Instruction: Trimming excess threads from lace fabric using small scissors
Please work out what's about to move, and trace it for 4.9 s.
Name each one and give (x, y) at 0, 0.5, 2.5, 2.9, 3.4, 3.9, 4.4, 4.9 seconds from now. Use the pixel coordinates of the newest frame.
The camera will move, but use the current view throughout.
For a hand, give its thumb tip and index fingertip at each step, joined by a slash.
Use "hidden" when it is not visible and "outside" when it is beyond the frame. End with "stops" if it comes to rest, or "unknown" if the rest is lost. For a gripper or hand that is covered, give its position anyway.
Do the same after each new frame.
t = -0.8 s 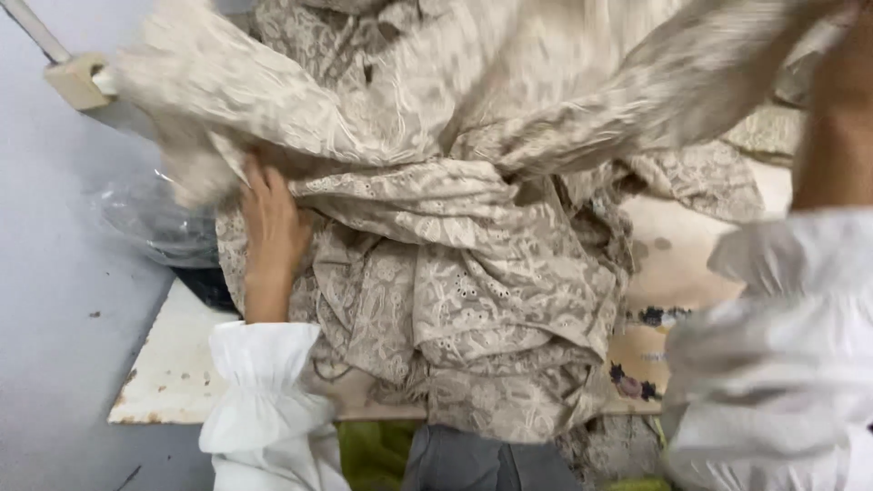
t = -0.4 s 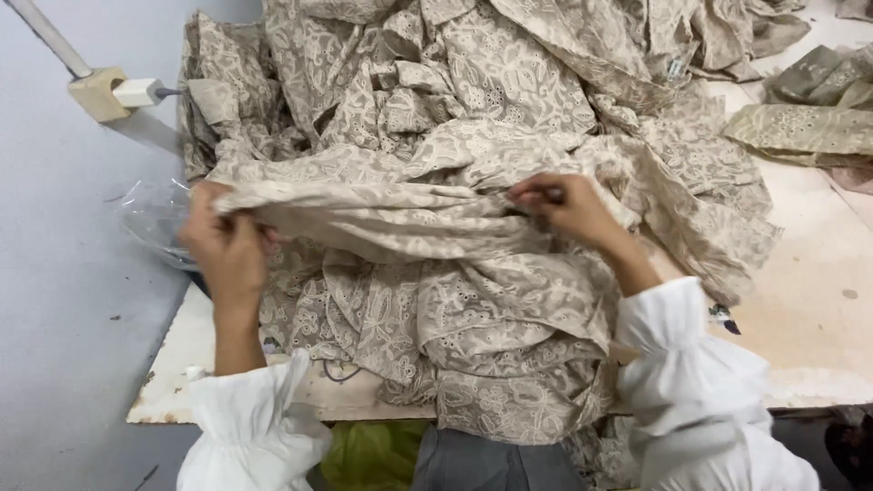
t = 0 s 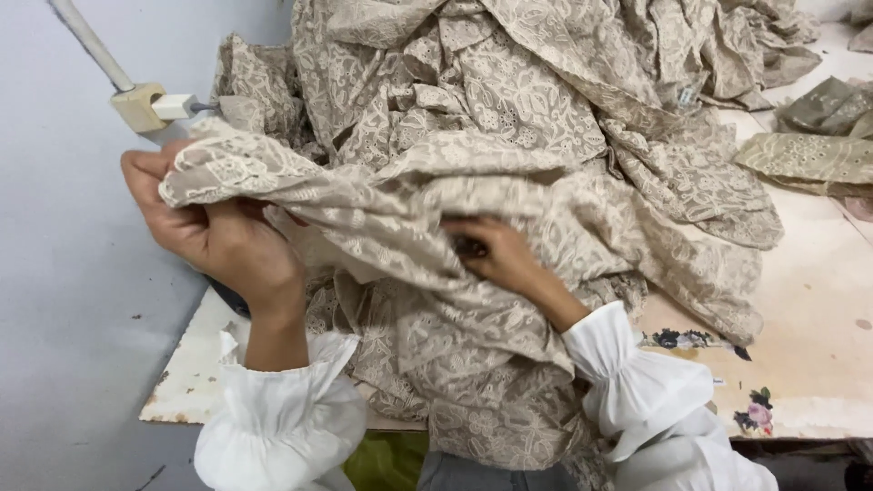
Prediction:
beige embroidered lace garment: (409, 252) (495, 192) (561, 269) (507, 312) (499, 316) (519, 313) (497, 308) (481, 292)
small dark scissors: (471, 247) hidden hidden (800, 324) (852, 302) (810, 329) (765, 360) (706, 399)
left hand: (192, 163)/(193, 176) (190, 68)/(162, 12) (197, 245)/(171, 243) (294, 337)/(298, 331) (248, 333)/(248, 322) (295, 322)/(305, 325) (275, 325)/(265, 335) (631, 362)/(615, 328)
right hand: (467, 251)/(447, 229) (633, 208)/(643, 182) outside (768, 345)/(766, 329) (826, 301)/(819, 295) (839, 302)/(825, 306) (831, 323)/(851, 354) (679, 339)/(683, 359)

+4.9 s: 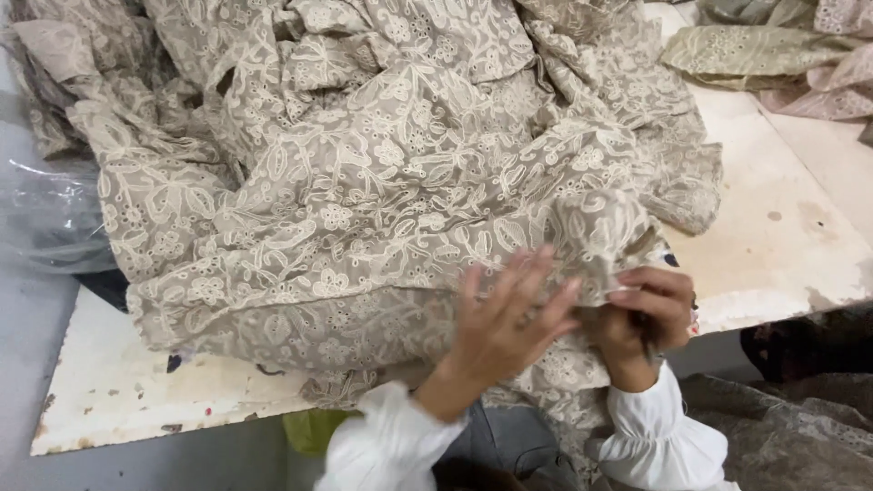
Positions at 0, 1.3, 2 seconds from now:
beige embroidered lace garment: (402, 252) (415, 333) (410, 311)
small dark scissors: (645, 334) (646, 308) hidden
left hand: (570, 305)/(552, 275) (115, 273)/(134, 307) (104, 320)/(143, 338)
right hand: (617, 275)/(622, 295) (618, 329)/(616, 331) (647, 233)/(650, 254)

